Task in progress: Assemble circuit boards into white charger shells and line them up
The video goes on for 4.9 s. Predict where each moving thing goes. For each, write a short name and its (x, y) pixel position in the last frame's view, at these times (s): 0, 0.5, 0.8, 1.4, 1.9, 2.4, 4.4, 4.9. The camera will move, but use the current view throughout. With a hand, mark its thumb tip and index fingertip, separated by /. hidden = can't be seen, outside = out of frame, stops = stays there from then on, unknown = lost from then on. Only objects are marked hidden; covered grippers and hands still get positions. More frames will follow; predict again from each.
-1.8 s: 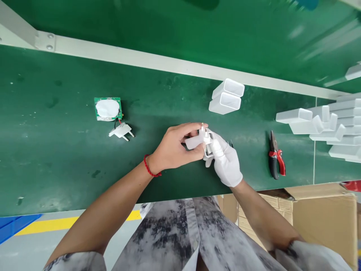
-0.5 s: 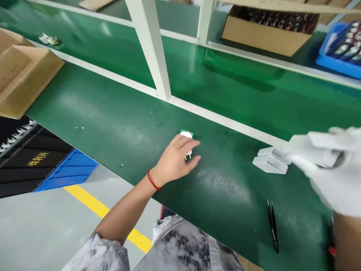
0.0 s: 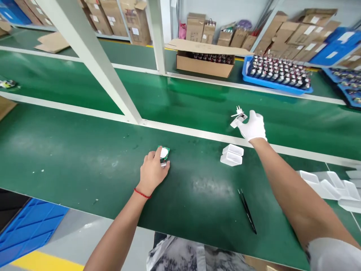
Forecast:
white charger shell with board and plug: (239, 118) (261, 127) (261, 127) (261, 127) (261, 127) (261, 127) hidden hidden
green circuit board with white plug: (164, 154) (198, 161) (225, 181) (242, 194) (276, 198) (274, 197) hidden (225, 185)
white charger shell: (231, 160) (231, 160) (231, 160) (231, 160) (231, 160) (226, 173) (220, 190) (220, 189)
left hand: (165, 161)/(160, 148) (195, 167)/(193, 157) (233, 194)/(219, 165) (255, 191)/(237, 195) (244, 177)/(234, 167) (225, 177)/(219, 175) (228, 199)/(226, 181) (223, 194)/(226, 181)
right hand: (234, 123)/(239, 116) (211, 187)/(208, 161) (217, 196)/(217, 173) (262, 203)/(244, 176) (269, 206)/(294, 180) (281, 206)/(291, 177) unknown

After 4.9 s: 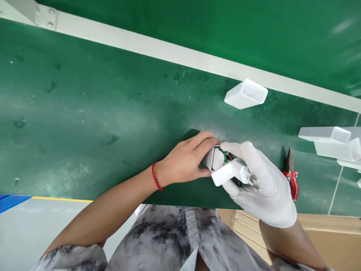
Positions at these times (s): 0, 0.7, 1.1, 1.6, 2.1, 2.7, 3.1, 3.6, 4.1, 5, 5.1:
green circuit board with white plug: (221, 159) (220, 159) (219, 157) (211, 156) (214, 155) (211, 153) (211, 151) (217, 161) (235, 165) (326, 9) outside
white charger shell: (210, 158) (217, 162) (223, 169) (217, 166) (221, 165) (217, 161) (217, 161) (221, 167) (239, 173) (322, 24) outside
left hand: (213, 163)/(222, 146) (227, 160)/(223, 153) (226, 164)/(233, 151) (217, 164)/(219, 152) (216, 165)/(216, 152) (217, 163)/(211, 148) (215, 162)/(211, 148) (213, 170)/(215, 146) (218, 174)/(226, 160) (209, 157)/(211, 146) (208, 156)/(212, 147)
right hand: (221, 169)/(240, 136) (218, 169)/(216, 152) (219, 167)/(213, 142) (217, 156)/(211, 139) (216, 151)/(206, 138) (217, 156)/(210, 136) (216, 150)/(208, 133) (210, 162)/(216, 132) (213, 173)/(232, 140) unknown

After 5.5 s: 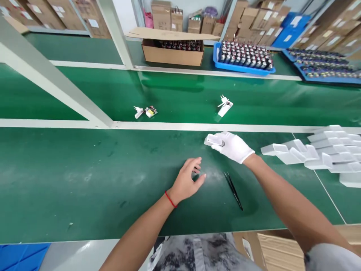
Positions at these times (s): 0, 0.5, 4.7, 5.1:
white charger shell: (213, 140) (193, 163) (207, 180) (205, 179)
green circuit board with white plug: (150, 111) (150, 111) (203, 168) (206, 172)
left hand: (203, 173)/(203, 159) (201, 171)/(191, 153) (207, 184)/(209, 171) (215, 193)/(214, 162)
right hand: (212, 145)/(210, 141) (189, 176)/(190, 157) (213, 196)/(222, 160) (211, 189)/(210, 166)

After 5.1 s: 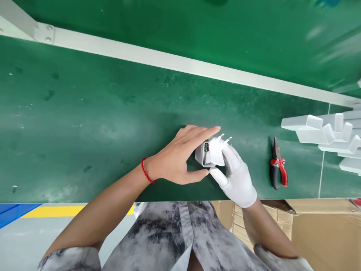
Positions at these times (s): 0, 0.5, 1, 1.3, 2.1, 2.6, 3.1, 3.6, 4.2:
white charger shell: (202, 154) (211, 166) (205, 163) (210, 165) (209, 169) (212, 175) (205, 175) (200, 151) (188, 141)
green circuit board with white plug: (212, 152) (207, 163) (198, 162) (203, 164) (201, 170) (208, 172) (189, 157) (185, 129) (177, 115)
left hand: (212, 173)/(225, 132) (212, 168)/(214, 129) (197, 168)/(204, 153) (196, 165)/(204, 154) (203, 168)/(205, 150) (197, 162)/(211, 145) (199, 158)/(212, 133) (198, 136)/(198, 116) (191, 127)/(194, 114)
right hand: (207, 165)/(214, 136) (207, 162)/(195, 140) (195, 148)/(192, 144) (210, 145)/(196, 143) (213, 150)/(207, 129) (197, 161)/(200, 122) (219, 130)/(195, 132) (208, 113)/(192, 130) (204, 106)/(186, 126)

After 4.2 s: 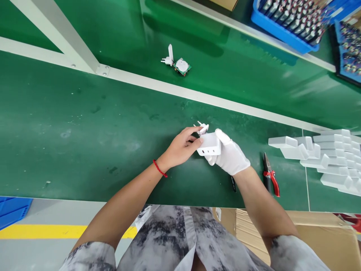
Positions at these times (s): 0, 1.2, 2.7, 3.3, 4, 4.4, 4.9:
white charger shell: (209, 145) (207, 138) (308, 84) stops
green circuit board with white plug: (202, 129) (216, 132) (299, 72) (299, 72) (299, 72) (299, 72) hidden
white charger shell: (283, 142) (283, 142) (220, 148) (203, 152) (206, 158) (206, 154) (205, 153)
green circuit board with white plug: (182, 67) (182, 67) (182, 67) (254, 84) (254, 139) (249, 161) (221, 154)
left hand: (203, 139)/(204, 130) (192, 137)/(197, 128) (209, 161)/(213, 134) (201, 158)/(205, 148) (205, 167)/(216, 148) (207, 167)/(212, 139) (209, 167)/(212, 137)
right hand: (213, 125)/(199, 139) (215, 141)/(209, 140) (224, 151)/(224, 147) (241, 87)/(246, 84) (249, 130)/(237, 117) (237, 172)/(267, 123) (212, 168)/(242, 123)

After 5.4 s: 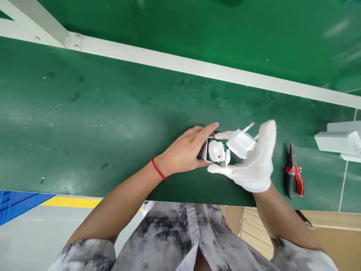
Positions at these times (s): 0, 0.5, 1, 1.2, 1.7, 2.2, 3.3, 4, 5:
white charger shell: (206, 150) (207, 151) (206, 151) (205, 151) (205, 151) (205, 151) (216, 139) (222, 142) (217, 140)
green circuit board with white plug: (218, 151) (216, 143) (214, 143) (214, 144) (213, 145) (210, 143) (214, 144) (223, 142) (214, 140)
left hand: (215, 162)/(221, 125) (214, 161)/(223, 121) (215, 160)/(224, 120) (214, 159)/(223, 120) (214, 159)/(223, 119) (213, 155)/(223, 117) (220, 146)/(211, 131) (218, 144)/(213, 134) (218, 144)/(213, 133)
right hand: (209, 169)/(264, 119) (210, 170)/(218, 131) (210, 169)/(226, 126) (208, 169)/(223, 128) (210, 168)/(253, 122) (204, 162)/(218, 124) (219, 154)/(213, 139) (226, 153)/(232, 133) (224, 148)/(213, 138)

